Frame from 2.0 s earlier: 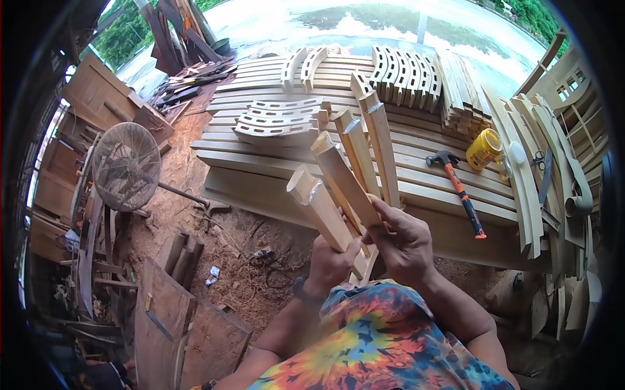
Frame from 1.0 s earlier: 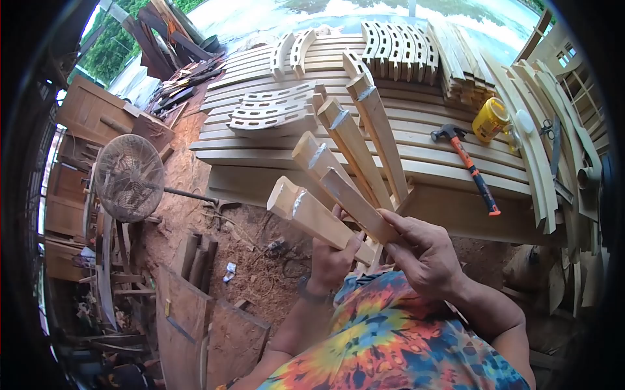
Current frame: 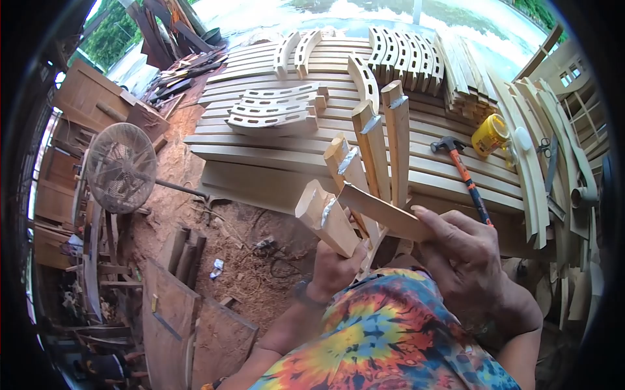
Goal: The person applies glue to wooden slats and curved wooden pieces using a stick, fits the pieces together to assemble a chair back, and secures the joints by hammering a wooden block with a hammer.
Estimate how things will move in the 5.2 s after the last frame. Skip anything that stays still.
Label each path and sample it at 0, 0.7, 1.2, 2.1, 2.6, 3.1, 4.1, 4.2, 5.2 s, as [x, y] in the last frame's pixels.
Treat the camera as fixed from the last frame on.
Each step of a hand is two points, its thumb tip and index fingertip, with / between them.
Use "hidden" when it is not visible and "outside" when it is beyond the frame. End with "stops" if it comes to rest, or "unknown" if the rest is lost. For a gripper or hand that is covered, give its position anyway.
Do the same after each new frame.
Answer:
wooden chair back frame with four slats: [359, 180] [375, 176] [373, 173] [387, 174] [406, 173] [399, 173] [393, 165] [402, 164] [394, 167]
flat wooden glue stick: [391, 214] [409, 215] [397, 201] [423, 200] [462, 232] [455, 196] [451, 195] [457, 199] [456, 201]
left hand: [366, 242]/[354, 214] [372, 242]/[364, 218] [368, 239]/[365, 224] [376, 237]/[369, 204] [391, 236]/[379, 199] [386, 235]/[383, 213] [386, 236]/[380, 214] [386, 237]/[381, 214] [385, 233]/[381, 223]
right hand: [431, 240]/[418, 207] [466, 241]/[446, 208] [445, 215]/[419, 200] [482, 234]/[463, 191] [510, 271]/[505, 225] [499, 228]/[487, 202] [491, 214]/[471, 194] [504, 218]/[484, 200] [495, 229]/[480, 206]

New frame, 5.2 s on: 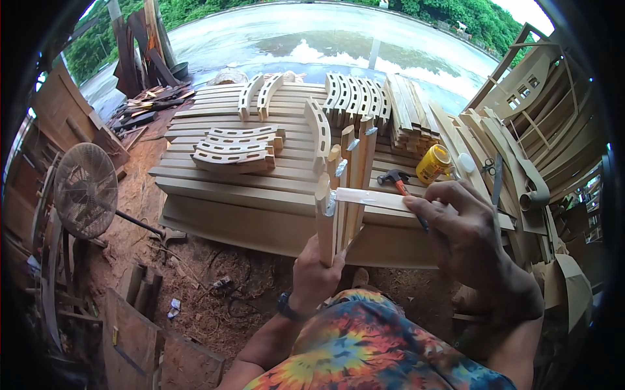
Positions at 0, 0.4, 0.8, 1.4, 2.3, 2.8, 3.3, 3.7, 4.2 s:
wooden chair back frame with four slats: [345, 190] [338, 186] [327, 192] [331, 180] [252, 148] [235, 138] [237, 141] [240, 137] [240, 137]
flat wooden glue stick: [395, 202] [389, 204] [440, 157] [395, 180] [346, 162] [396, 203] [386, 203] [430, 176] [478, 146]
curved wooden rail with four slots: [318, 133] [318, 133] [318, 133] [318, 133] [318, 133] [318, 133] [318, 133] [318, 133] [330, 124]
left hand: [340, 250]/[336, 242] [338, 251]/[334, 237] [326, 235]/[319, 223] [325, 216]/[316, 197] [232, 126]/[213, 141] [230, 103]/[219, 119] [245, 108]/[236, 117] [304, 122]/[297, 113] [327, 159]/[320, 144]
right hand: [432, 219]/[414, 201] [427, 220]/[411, 205] [457, 178]/[447, 168] [378, 193]/[372, 176] [327, 179]/[317, 166] [382, 196]/[381, 190] [381, 192]/[380, 188] [427, 174]/[430, 165] [455, 146]/[455, 149]

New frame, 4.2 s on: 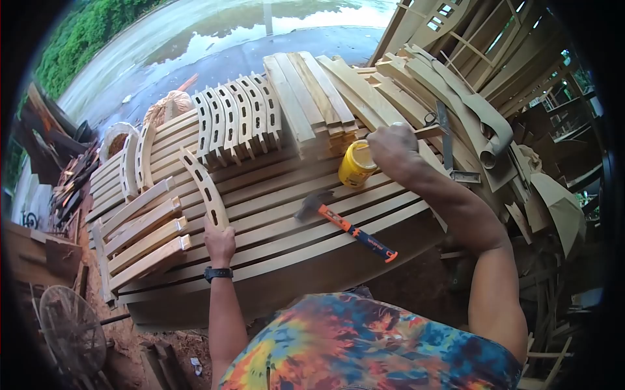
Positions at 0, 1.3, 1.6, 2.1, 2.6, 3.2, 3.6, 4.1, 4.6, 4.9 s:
flat wooden glue stick: [415, 136] [403, 152] [396, 161] [321, 243] [288, 252] [280, 252] [284, 245] [277, 228] [266, 223] [266, 220]
curved wooden rail with four slots: [207, 192] [233, 221] [231, 222] [239, 222] stops
left hand: [227, 224]/[212, 208] [260, 258]/[242, 246] [253, 254]/[248, 248] [265, 267]/[246, 247] [269, 273]/[237, 249] stops
right hand: [380, 147]/[381, 148] [384, 155]/[382, 150] [405, 171]/[400, 158] [327, 252]/[308, 230] [313, 250]/[294, 239] [301, 251]/[292, 243] [310, 242]/[295, 234] [303, 224]/[291, 217] [288, 217]/[286, 214] [292, 212]/[289, 210]

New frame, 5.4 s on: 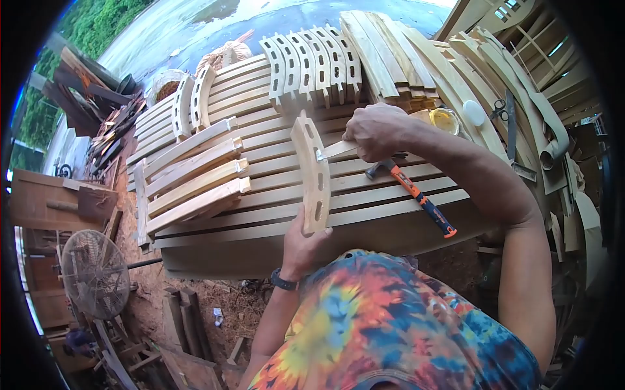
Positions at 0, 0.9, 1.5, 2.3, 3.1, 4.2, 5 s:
flat wooden glue stick: [344, 148] [338, 130] [325, 125] [483, 97] [486, 126] [372, 179] [388, 177]
curved wooden rail with four slots: [313, 173] [313, 172] [316, 175] [306, 206] [290, 185] [274, 213] [289, 208]
left hand: [328, 227]/[309, 205] [325, 229]/[305, 200] [326, 234]/[306, 203] [275, 259]/[285, 230] [227, 201]/[234, 196] [196, 208]/[205, 199] [219, 204]/[220, 187]
right hand: [373, 143]/[365, 144] [366, 124]/[367, 124] [343, 119]/[345, 117] [486, 99]/[478, 95] [502, 135]/[494, 119] [382, 175]/[373, 173] [387, 185]/[370, 179]

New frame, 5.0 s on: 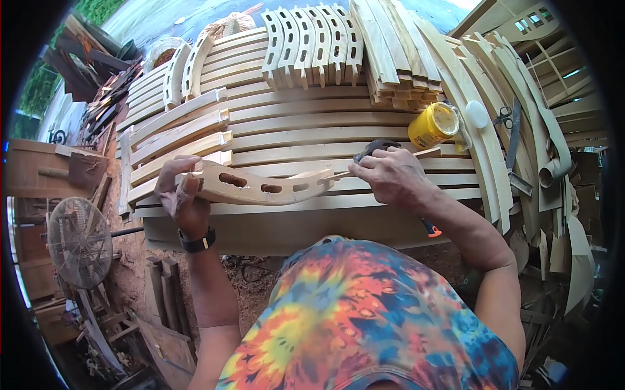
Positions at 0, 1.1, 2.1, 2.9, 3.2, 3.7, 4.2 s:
flat wooden glue stick: [376, 166] [354, 179] [348, 187] [330, 200] [332, 201] [337, 198] [343, 203]
curved wooden rail with four slots: [264, 188] [259, 192] [263, 197] [264, 203] [262, 202] stops
left hand: [190, 178]/[195, 160] [192, 182]/[194, 167] [204, 198]/[201, 173] [212, 213]/[206, 180] [223, 211]/[209, 178] [217, 208]/[205, 180] [220, 206]/[209, 182]
right hand: [374, 175]/[356, 166] [362, 181]/[345, 174] [356, 198]/[329, 181] [359, 214]/[336, 187] [338, 223]/[318, 190] [379, 215]/[351, 184] [373, 217]/[341, 192]

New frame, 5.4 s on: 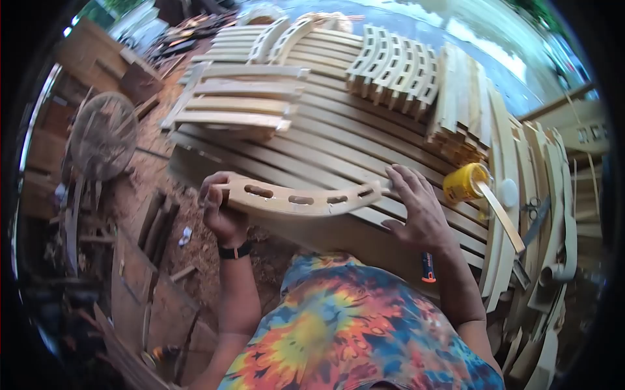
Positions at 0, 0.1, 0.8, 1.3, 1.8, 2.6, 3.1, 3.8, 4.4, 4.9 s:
wooden chair back frame with four slats: [236, 97] [236, 97] [236, 97] [236, 97] [238, 100] [206, 70] [212, 115] [212, 129] [219, 132] [226, 133]
curved wooden rail with four slots: [301, 201] [295, 220] [229, 215] [243, 192] [238, 193] [234, 189] stops
left hand: [209, 186]/[224, 175] [202, 200]/[220, 188] [270, 130]/[269, 155] [177, 143]/[177, 164] [197, 107]/[200, 112] [144, 90]/[152, 76] [114, 128]/[131, 98] [127, 139]/[139, 114] [130, 141]/[141, 112] [135, 142]/[145, 112]
right hand: [391, 219]/[393, 166] [369, 236]/[359, 177] [220, 205]/[202, 193] [255, 209]/[261, 194] [229, 189]/[242, 170] [222, 38]/outside [179, 141]/[186, 116] [179, 164]/[184, 139] [188, 165]/[195, 141] [201, 166]/[206, 139]

